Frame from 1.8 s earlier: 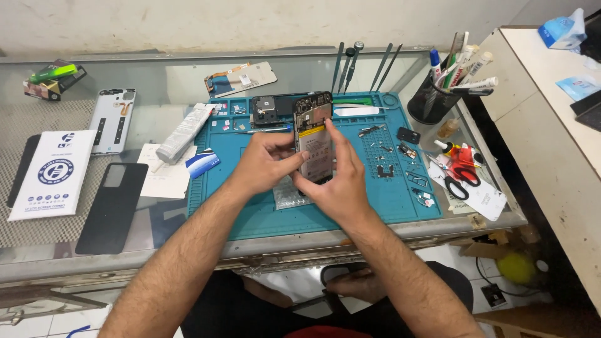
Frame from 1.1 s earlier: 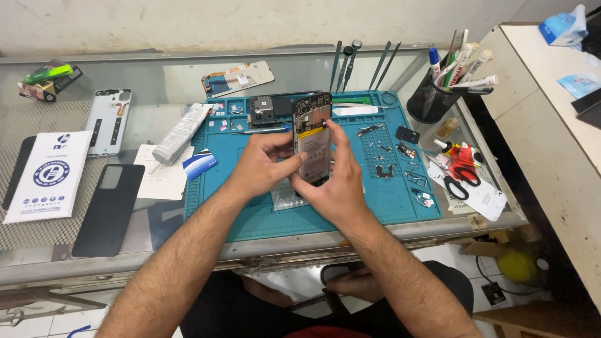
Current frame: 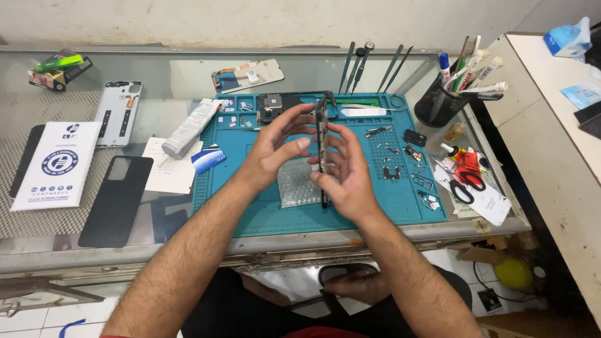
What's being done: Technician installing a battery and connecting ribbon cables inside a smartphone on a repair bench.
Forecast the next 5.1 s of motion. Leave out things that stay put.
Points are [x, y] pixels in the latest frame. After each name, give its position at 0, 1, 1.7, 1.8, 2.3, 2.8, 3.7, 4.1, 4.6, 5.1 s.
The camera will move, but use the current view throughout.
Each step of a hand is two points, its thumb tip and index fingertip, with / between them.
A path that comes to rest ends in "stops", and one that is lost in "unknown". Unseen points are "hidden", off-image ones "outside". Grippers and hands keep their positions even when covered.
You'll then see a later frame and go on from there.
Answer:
opened smartphone with exposed battery: [322, 150] [342, 151] [348, 161] [349, 161] [346, 161] [335, 150] [320, 141] [322, 143] [322, 142] [318, 136]
left hand: [308, 142]/[312, 106] [318, 143]/[317, 130] [320, 156]/[321, 153] [320, 155]/[320, 152] [318, 153]/[321, 150] [326, 155]/[326, 127] [310, 124]/[323, 136] [309, 134]/[321, 139] [315, 140]/[323, 139] [321, 154]/[321, 134]
right hand: [312, 175]/[330, 124] [371, 158]/[321, 138] [385, 174]/[320, 150] [384, 174]/[320, 150] [380, 175]/[319, 147] [322, 172]/[340, 124] [336, 151]/[345, 125] [347, 146]/[349, 125] [337, 144]/[349, 125] [346, 143]/[344, 129]

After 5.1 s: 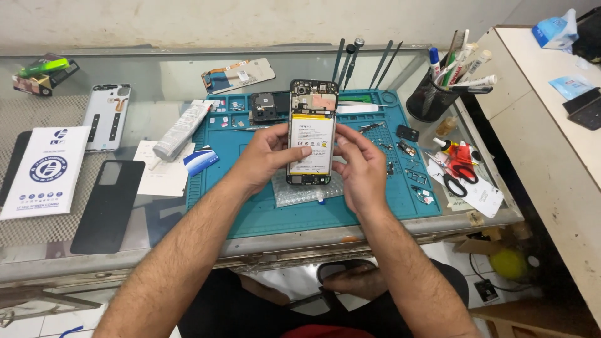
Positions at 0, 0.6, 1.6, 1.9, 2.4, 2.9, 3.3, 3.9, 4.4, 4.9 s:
opened smartphone with exposed battery: [311, 132] [322, 138] [315, 163] [311, 164] [322, 168] stops
left hand: [315, 150]/[314, 131] [312, 163]/[323, 137] [253, 118]/[264, 108] [249, 116]/[259, 106] [253, 116]/[265, 109] [253, 117]/[266, 111] [253, 117]/[267, 112] [254, 117]/[268, 111] [256, 117]/[270, 113] [261, 118]/[273, 115]
right hand: [339, 140]/[337, 125] [338, 141]/[341, 125] [329, 152]/[324, 146] [322, 161]/[324, 150] [417, 142]/[415, 133] [428, 146]/[426, 136] [421, 150]/[418, 142] [416, 150]/[414, 141] [418, 150]/[416, 144] [418, 146]/[416, 141]

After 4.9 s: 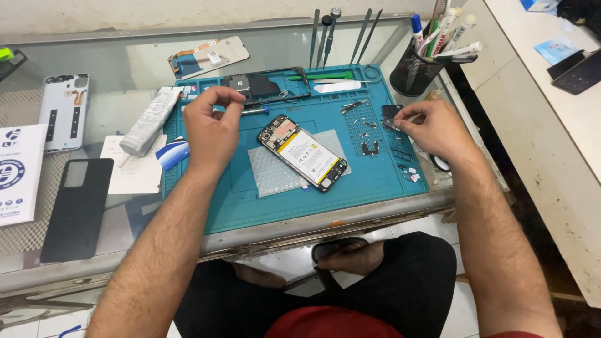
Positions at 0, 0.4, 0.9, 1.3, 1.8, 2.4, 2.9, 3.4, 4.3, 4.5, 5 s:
small thin ribbon cable: [391, 124] [390, 124] [391, 122] [393, 123] [397, 120] [398, 114] [305, 138] [281, 149] [303, 135] [312, 125] [311, 125]
left hand: [231, 104]/[245, 100] [270, 120]/[284, 120] [370, 120]/[384, 101] [385, 120]/[396, 115] [389, 121]/[396, 115] [384, 114]/[393, 101] [292, 136]/[299, 111] [269, 150]/[275, 139] [271, 161]/[275, 120] [276, 166]/[290, 115] [283, 173]/[282, 119]
right hand: [401, 123]/[399, 118] [402, 123]/[400, 116] [403, 125]/[399, 118] [408, 125]/[402, 120] [413, 116]/[412, 113] [409, 114]/[410, 109] [319, 140]/[316, 135] [293, 155]/[287, 150] [306, 138]/[303, 135] [314, 131]/[311, 127] [314, 133]/[311, 125]

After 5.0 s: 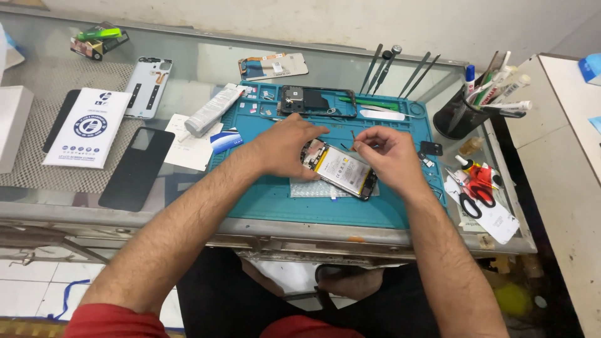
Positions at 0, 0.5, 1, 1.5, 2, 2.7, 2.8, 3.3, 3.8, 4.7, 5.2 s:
opened smartphone with exposed battery: [339, 169] [332, 166] [338, 178] [338, 168] [326, 164] stops
small thin ribbon cable: [353, 140] [330, 146] [343, 138] [344, 136] [325, 148] [323, 156] [322, 156] [320, 157] [320, 169] [315, 173] [315, 173]
left hand: [318, 178]/[328, 130] [321, 186]/[310, 140] [327, 210]/[307, 160] [313, 193]/[314, 143] [310, 148]/[308, 147] [317, 155]/[316, 159] [315, 153]/[312, 158] [314, 154]/[314, 158] [305, 146]/[304, 151] [303, 178]/[310, 140] [303, 180]/[310, 139]
right hand: [356, 147]/[355, 140] [340, 155]/[334, 148] [349, 142]/[346, 135] [350, 143]/[347, 136] [339, 157]/[333, 151] [329, 163]/[322, 153] [325, 162]/[318, 156] [326, 160]/[319, 158] [326, 172]/[318, 168] [324, 174]/[315, 171] [326, 177]/[317, 171]

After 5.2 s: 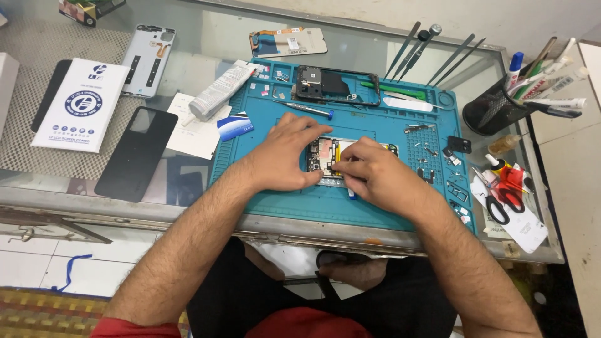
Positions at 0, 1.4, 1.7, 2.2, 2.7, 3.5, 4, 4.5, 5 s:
opened smartphone with exposed battery: [344, 159] [345, 157] [349, 159] [350, 160] [353, 145] [337, 143] [334, 135] stops
small thin ribbon cable: [332, 169] [333, 168] [347, 173] [347, 173] hidden hidden hidden hidden hidden
left hand: [320, 177]/[328, 130] [320, 177]/[329, 132] [321, 185]/[329, 135] [323, 183]/[330, 130] [341, 176]/[330, 89] [345, 171]/[344, 117] stops
right hand: [345, 175]/[335, 167] [347, 178]/[335, 171] [359, 180]/[347, 143] [360, 191]/[354, 136] [360, 181]/[362, 113] [356, 158]/[356, 144] [352, 163]/[351, 152] stops

